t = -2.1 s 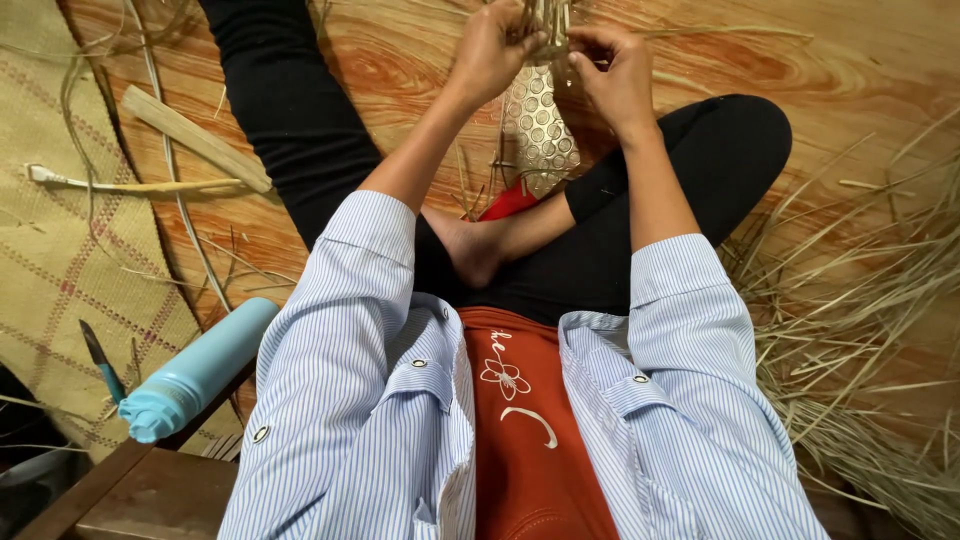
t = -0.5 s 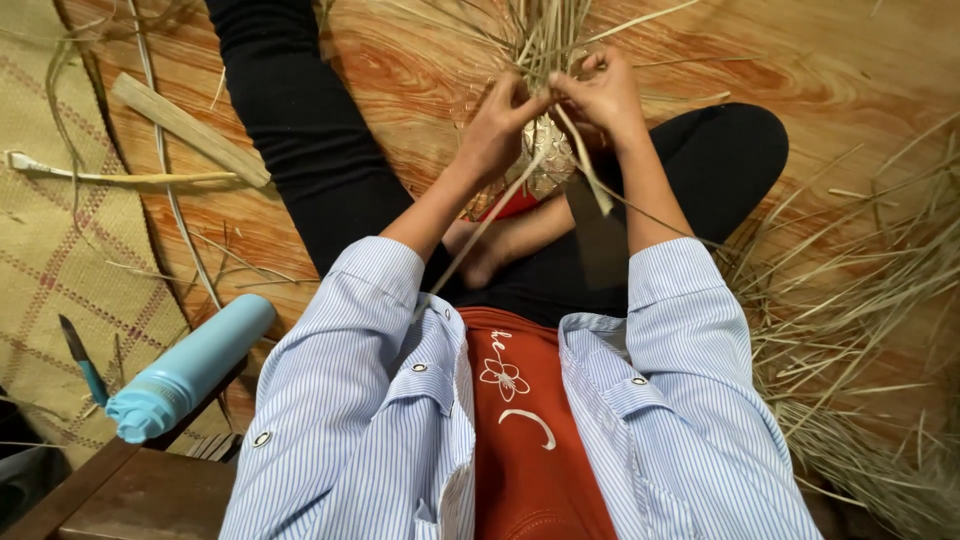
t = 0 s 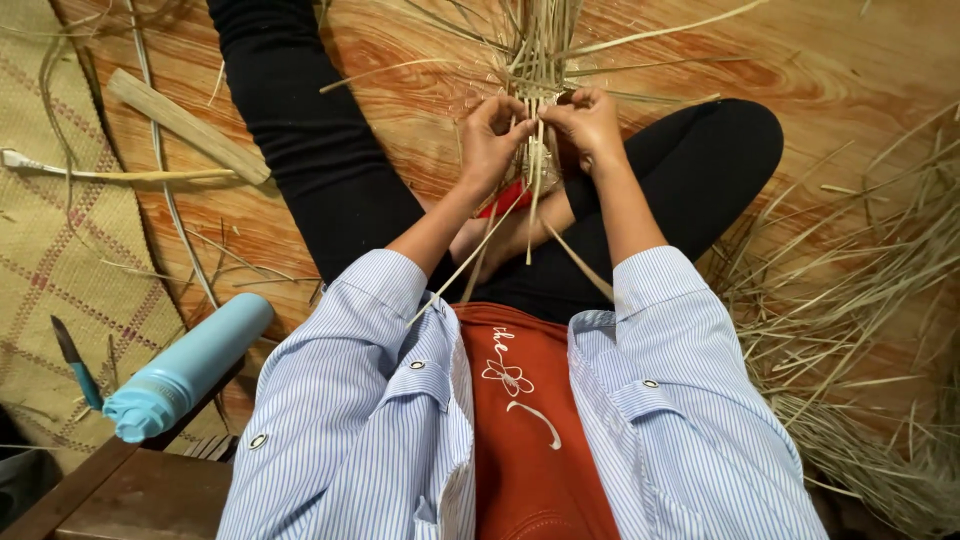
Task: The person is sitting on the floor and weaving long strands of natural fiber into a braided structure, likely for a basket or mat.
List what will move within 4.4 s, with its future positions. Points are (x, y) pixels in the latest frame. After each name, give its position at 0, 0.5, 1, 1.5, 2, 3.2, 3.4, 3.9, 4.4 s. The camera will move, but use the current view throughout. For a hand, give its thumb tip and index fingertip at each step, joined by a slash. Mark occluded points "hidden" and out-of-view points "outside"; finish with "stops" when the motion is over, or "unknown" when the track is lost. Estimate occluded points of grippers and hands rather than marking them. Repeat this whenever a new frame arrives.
woven bundle of straw-colored fiber strands: (537, 87) (536, 83) (547, 74) stops
left hand: (533, 126)/(526, 114) (531, 125)/(527, 109) (548, 137)/(534, 116) (535, 93)/(537, 74) (538, 93)/(541, 74) (543, 84)/(546, 89) (543, 80)/(538, 89) (542, 87)/(544, 81) (549, 85)/(537, 87)
right hand: (548, 111)/(570, 100) (544, 104)/(544, 113) (542, 99)/(536, 108) (554, 95)/(570, 106) (552, 91)/(576, 104) (589, 105)/(561, 92) (583, 99)/(561, 97) (583, 102)/(552, 83) (562, 92)/(557, 80)

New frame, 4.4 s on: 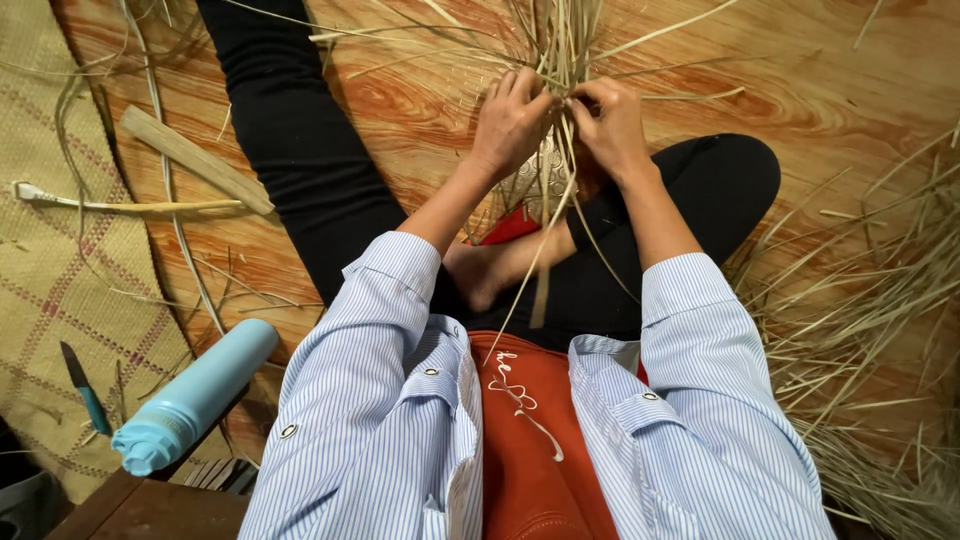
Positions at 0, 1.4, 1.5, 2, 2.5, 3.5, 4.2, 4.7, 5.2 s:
woven bundle of straw-colored fiber strands: (559, 84) (560, 89) (561, 88) (561, 88) (563, 89) (566, 86) (559, 85) (569, 89) (581, 95)
left hand: (560, 100)/(549, 102) (547, 106)/(546, 98) (547, 110)/(550, 98) (559, 106)/(564, 105) (564, 106)/(567, 109) (545, 104)/(561, 102) (556, 101)/(546, 81) (554, 106)/(555, 81) (565, 110)/(570, 90)
right hand: (573, 106)/(568, 95) (584, 103)/(581, 102) (578, 112)/(578, 107) (569, 107)/(574, 106) (572, 113)/(574, 109) (587, 91)/(590, 93) (565, 102)/(564, 85) (589, 88)/(598, 87) (602, 103)/(612, 103)

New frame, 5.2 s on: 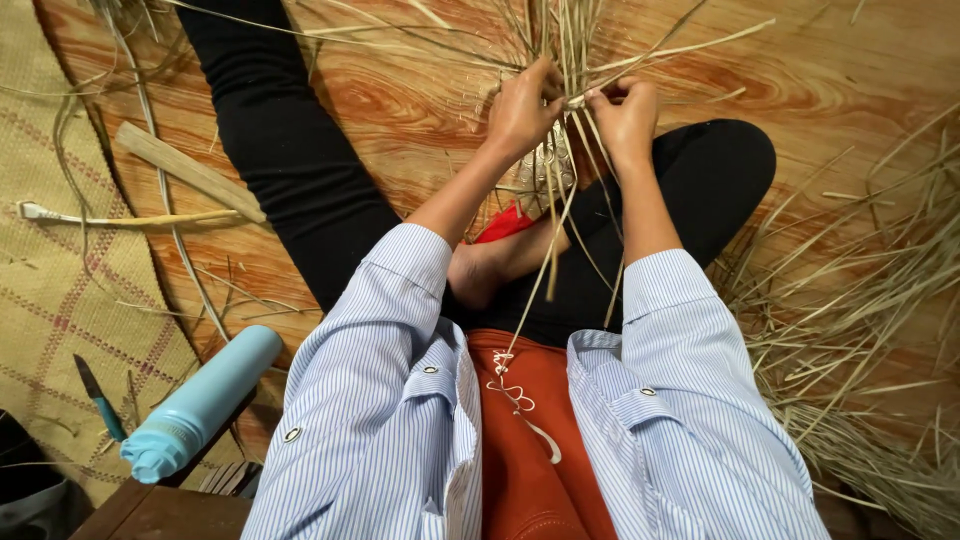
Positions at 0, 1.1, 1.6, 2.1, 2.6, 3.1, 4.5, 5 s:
woven bundle of straw-colored fiber strands: (571, 90) (560, 94) (556, 93) stops
left hand: (556, 105)/(560, 85) (548, 105)/(556, 103) (568, 97)/(550, 110) (535, 110)/(547, 98) (536, 108)/(549, 100) (559, 108)/(553, 121) (567, 100)/(550, 110) (534, 108)/(546, 102)
right hand: (594, 97)/(604, 97) (581, 104)/(583, 99) (573, 115)/(571, 106) (562, 115)/(567, 97) (570, 106)/(568, 105) stops

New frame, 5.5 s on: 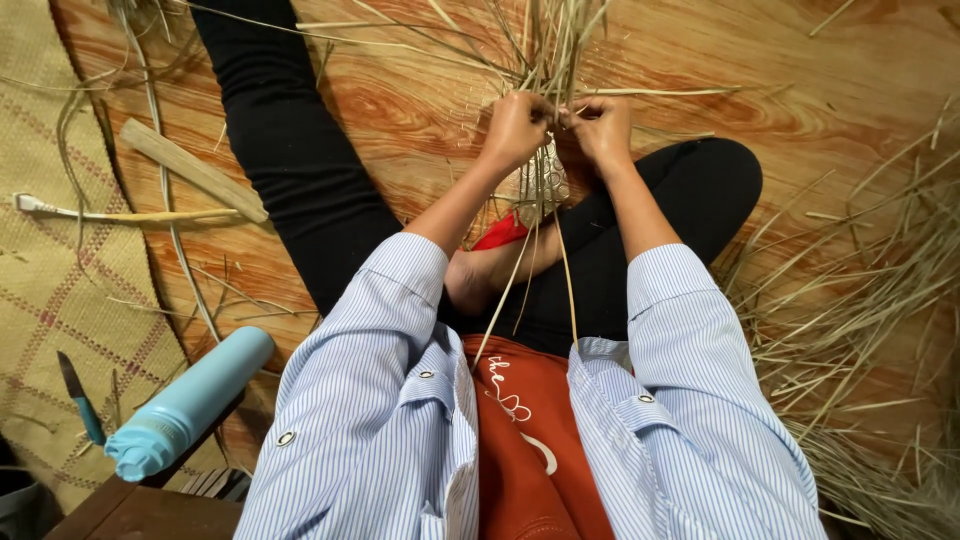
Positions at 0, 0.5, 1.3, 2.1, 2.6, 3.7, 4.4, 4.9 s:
left hand: (542, 123)/(554, 116) (539, 113)/(553, 115) (556, 103)/(554, 113) (555, 108)/(549, 114) (541, 122)/(547, 118) (555, 113)/(562, 114) stops
right hand: (561, 116)/(569, 113) (561, 119)/(576, 109) (560, 138)/(565, 137) (564, 110)/(574, 145) (566, 126)/(563, 133) (572, 134)/(568, 128) (570, 113)/(577, 120) (581, 106)/(583, 99)

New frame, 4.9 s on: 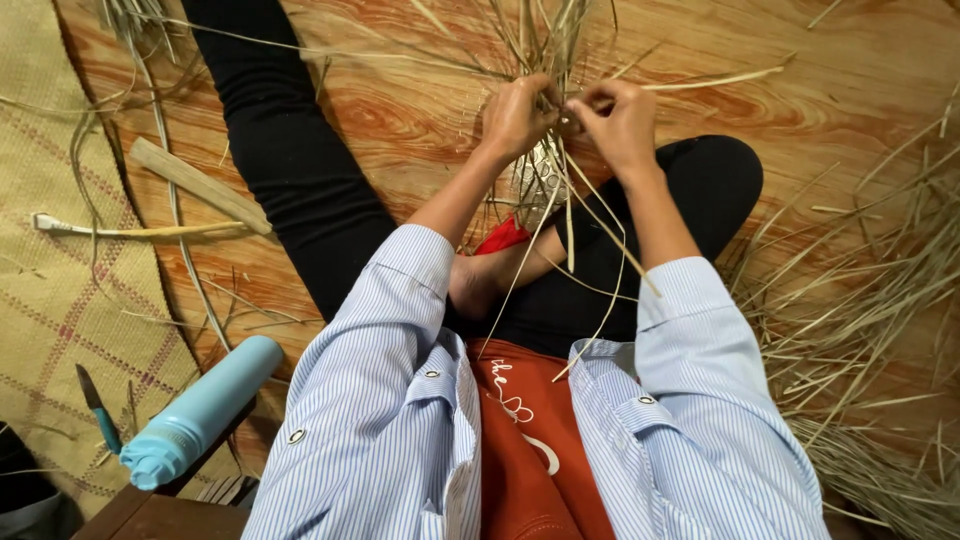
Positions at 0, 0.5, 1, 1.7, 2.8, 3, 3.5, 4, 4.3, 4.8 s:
woven bundle of straw-colored fiber strands: (557, 102) (548, 105) (547, 109) (548, 111) (549, 105) (548, 103) (543, 110) stops
left hand: (549, 112)/(555, 110) (542, 119)/(543, 90) (536, 115)/(540, 97) (536, 116)/(550, 61) (546, 119)/(549, 115) (551, 119)/(547, 124) (550, 142)/(540, 156) (557, 155)/(540, 165) (536, 126)/(532, 138) (548, 132)/(537, 131)
right hand: (575, 108)/(578, 100) (562, 128)/(558, 121) (563, 130)/(557, 122) (569, 128)/(560, 124) (560, 128)/(559, 123) (561, 126)/(559, 121) (564, 129)/(559, 127) (559, 132)/(560, 133) stops

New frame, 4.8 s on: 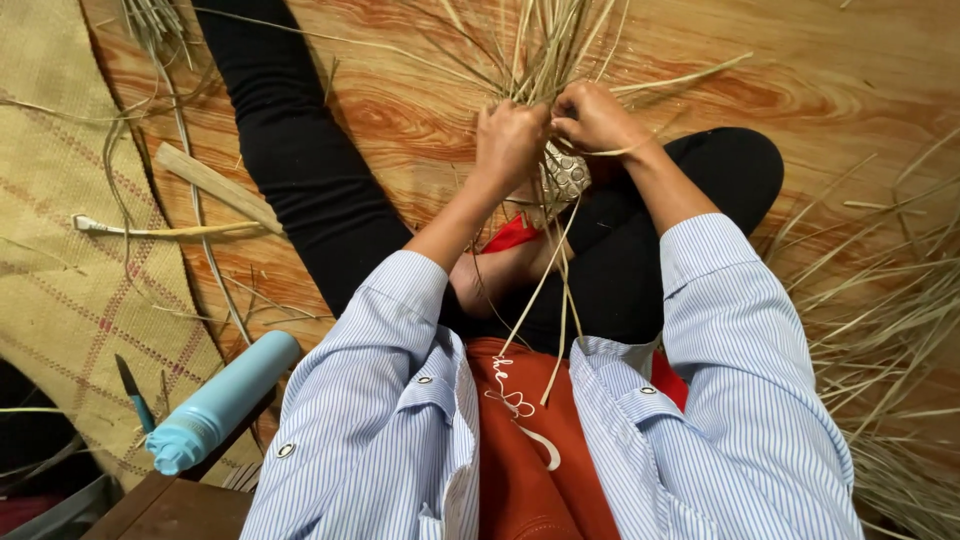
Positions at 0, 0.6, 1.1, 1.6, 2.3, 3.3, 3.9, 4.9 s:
left hand: (551, 124)/(539, 123) (542, 118)/(540, 121) (523, 105)/(519, 83) (561, 166)/(557, 164) (534, 137)/(536, 134) (523, 129)/(531, 123) (527, 135)/(529, 143) (550, 112)/(551, 117)
right hand: (558, 128)/(560, 125) (554, 137)/(549, 132) (551, 139)/(548, 131) (555, 136)/(555, 133) (556, 131)/(561, 136) (541, 138)/(556, 143) (547, 144)/(553, 143) (557, 145)/(556, 144)

